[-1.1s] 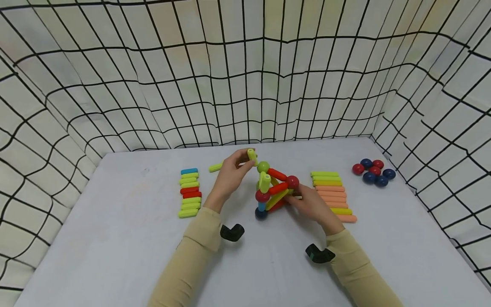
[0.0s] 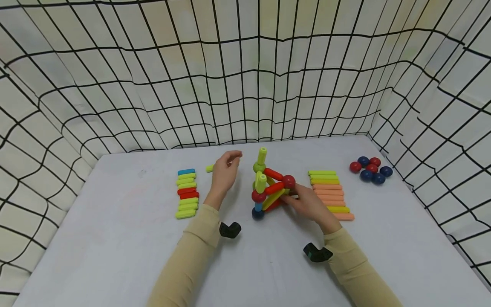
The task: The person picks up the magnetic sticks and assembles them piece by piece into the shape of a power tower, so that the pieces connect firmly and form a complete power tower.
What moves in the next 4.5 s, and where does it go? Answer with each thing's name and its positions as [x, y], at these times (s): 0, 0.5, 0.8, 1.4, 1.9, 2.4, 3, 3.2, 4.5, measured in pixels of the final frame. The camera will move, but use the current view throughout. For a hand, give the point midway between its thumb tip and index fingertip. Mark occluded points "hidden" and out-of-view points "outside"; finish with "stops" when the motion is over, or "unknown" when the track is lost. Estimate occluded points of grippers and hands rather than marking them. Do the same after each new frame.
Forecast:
short lime green stick: [262, 156] [262, 156] [262, 156] [262, 156] [264, 154] [282, 149] [288, 158] stops
short lime green stick: [210, 168] [213, 168] [214, 169] [234, 165] [245, 205] [251, 195] [265, 177] [266, 177] [269, 178]
left hand: [231, 155] [208, 164] [204, 167] [225, 168] [238, 206] [244, 197] [257, 180] [258, 181] [246, 160]
right hand: [271, 192] [271, 194] [270, 196] [270, 195] [271, 196] [272, 199] [264, 206] [264, 206] [348, 162]

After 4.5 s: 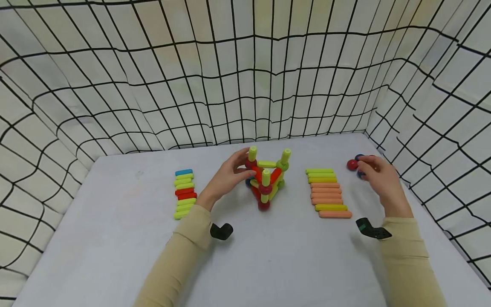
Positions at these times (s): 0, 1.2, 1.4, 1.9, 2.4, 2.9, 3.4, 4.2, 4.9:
short lime green stick: [285, 156] [269, 152] [269, 152] [269, 152] [269, 152] [269, 152] [259, 147] [246, 158] [245, 169]
short lime green stick: [266, 177] [282, 177] [282, 177] [282, 177] [282, 177] [282, 177] [275, 169] [280, 157] [276, 155]
dark blue ball: hidden [342, 153] [310, 144] [274, 140] [271, 139] [271, 140] [261, 134] [247, 144] [245, 154]
dark blue ball: [363, 173] [363, 173] [363, 173] [363, 173] [363, 173] [363, 173] [363, 173] [363, 172] [341, 159]
left hand: [243, 160] [240, 175] [240, 175] [240, 174] [240, 175] [242, 180] [235, 176] [235, 175] [240, 178]
right hand: [345, 160] [329, 152] [300, 144] [264, 140] [261, 139] [276, 142] [337, 146] [354, 173] [333, 157]

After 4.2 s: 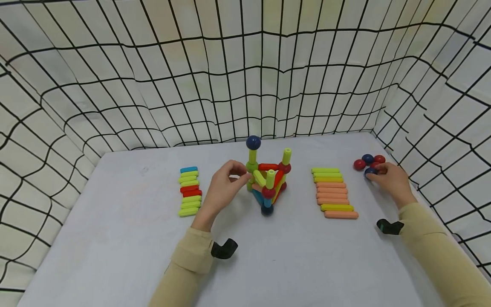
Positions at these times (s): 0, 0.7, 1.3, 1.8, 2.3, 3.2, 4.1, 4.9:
short lime green stick: [252, 157] [251, 167] [252, 170] [252, 170] [250, 167] [248, 168] [251, 173] [251, 173]
short lime green stick: [287, 156] [283, 154] [281, 155] [281, 155] [274, 150] [266, 146] stops
dark blue ball: [253, 142] [251, 153] [252, 155] [252, 155] [248, 153] [246, 155] [250, 159] [250, 159]
dark blue ball: [371, 172] [349, 159] [292, 140] [283, 143] [276, 137] [268, 133] stops
dark blue ball: [391, 170] [391, 170] [391, 170] [391, 170] [391, 170] [391, 170] [391, 171] [301, 150]
right hand: [361, 173] [340, 157] [283, 140] [274, 141] [297, 143] unknown

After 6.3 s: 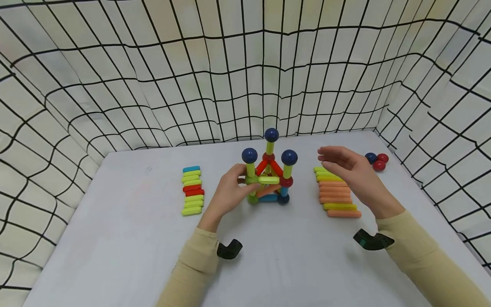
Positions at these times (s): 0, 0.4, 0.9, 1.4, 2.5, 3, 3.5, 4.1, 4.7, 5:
short lime green stick: [251, 170] [252, 169] [251, 170] [251, 170] [251, 170] [251, 170] [251, 170] [252, 171] [283, 175] [283, 176]
short lime green stick: [270, 148] [275, 151] [274, 150] [274, 150] [274, 150] [274, 150] [274, 150] [268, 148] [255, 157] [255, 157]
dark blue ball: [249, 155] [250, 156] [250, 155] [250, 155] [250, 155] [250, 155] [250, 155] [251, 157] [283, 163] [283, 163]
dark blue ball: [272, 135] [278, 138] [277, 137] [277, 137] [277, 137] [277, 137] [277, 137] [270, 135] [254, 143] [254, 143]
dark blue ball: [289, 157] [290, 163] [289, 163] [289, 163] [289, 163] [289, 163] [289, 163] [291, 158] [287, 135] [287, 135]
long peach stick: [344, 214] [344, 214] [342, 216] [338, 219] [286, 155] [283, 154] [280, 159] [277, 156] [271, 152] [272, 151]
right hand: [312, 158] [335, 203] [338, 216] [331, 223] [285, 164] [281, 162] [277, 162] [281, 176] [295, 165] [315, 184]

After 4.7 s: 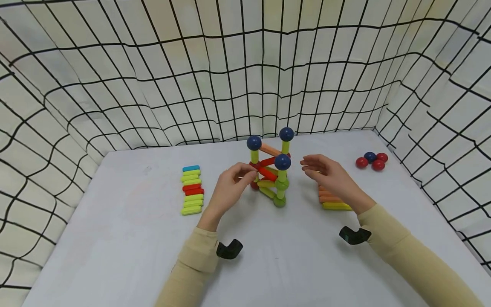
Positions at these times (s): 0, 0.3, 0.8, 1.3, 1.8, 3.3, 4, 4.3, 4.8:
short lime green stick: [282, 175] [283, 175] [291, 179] [291, 179] [291, 179] [291, 179] [293, 176] [294, 158] [291, 157]
short lime green stick: [255, 156] [255, 156] [256, 170] [255, 170] [255, 170] [255, 170] [257, 171] [283, 185] [284, 185]
dark blue ball: [282, 162] [283, 162] [293, 166] [293, 166] [293, 166] [293, 166] [295, 163] [298, 145] [295, 144]
dark blue ball: [254, 142] [254, 143] [255, 156] [255, 156] [255, 156] [255, 156] [256, 158] [285, 172] [286, 172]
dark blue ball: [286, 134] [287, 134] [280, 137] [281, 137] [281, 137] [281, 137] [278, 136] [260, 147] [258, 149]
long peach stick: [271, 151] [271, 150] [270, 158] [270, 158] [270, 158] [270, 158] [270, 158] [270, 170] [269, 171]
long yellow stick: [338, 206] [338, 206] [338, 206] [340, 210] [340, 191] [283, 156] [283, 157] [278, 156] [275, 158]
left hand: [248, 174] [243, 165] [247, 172] [247, 172] [247, 172] [247, 173] [250, 178] [259, 190] [246, 168]
right hand: [295, 165] [314, 183] [333, 203] [330, 212] [328, 188] [279, 163] [288, 176] [289, 166] [314, 180]

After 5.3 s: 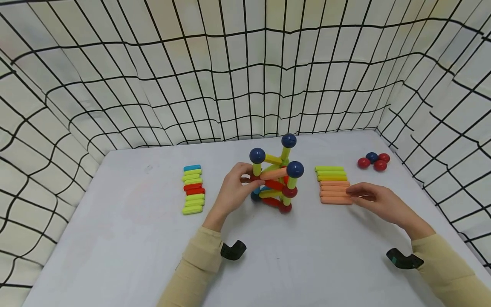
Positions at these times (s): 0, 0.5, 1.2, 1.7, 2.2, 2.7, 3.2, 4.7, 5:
long peach stick: [336, 200] [336, 200] [334, 208] [321, 194] [297, 162] [288, 155] [286, 156] [288, 173] [288, 173]
right hand: [338, 196] [333, 200] [325, 209] [312, 193] [290, 165] [282, 164] [283, 162] [281, 178] [281, 178]

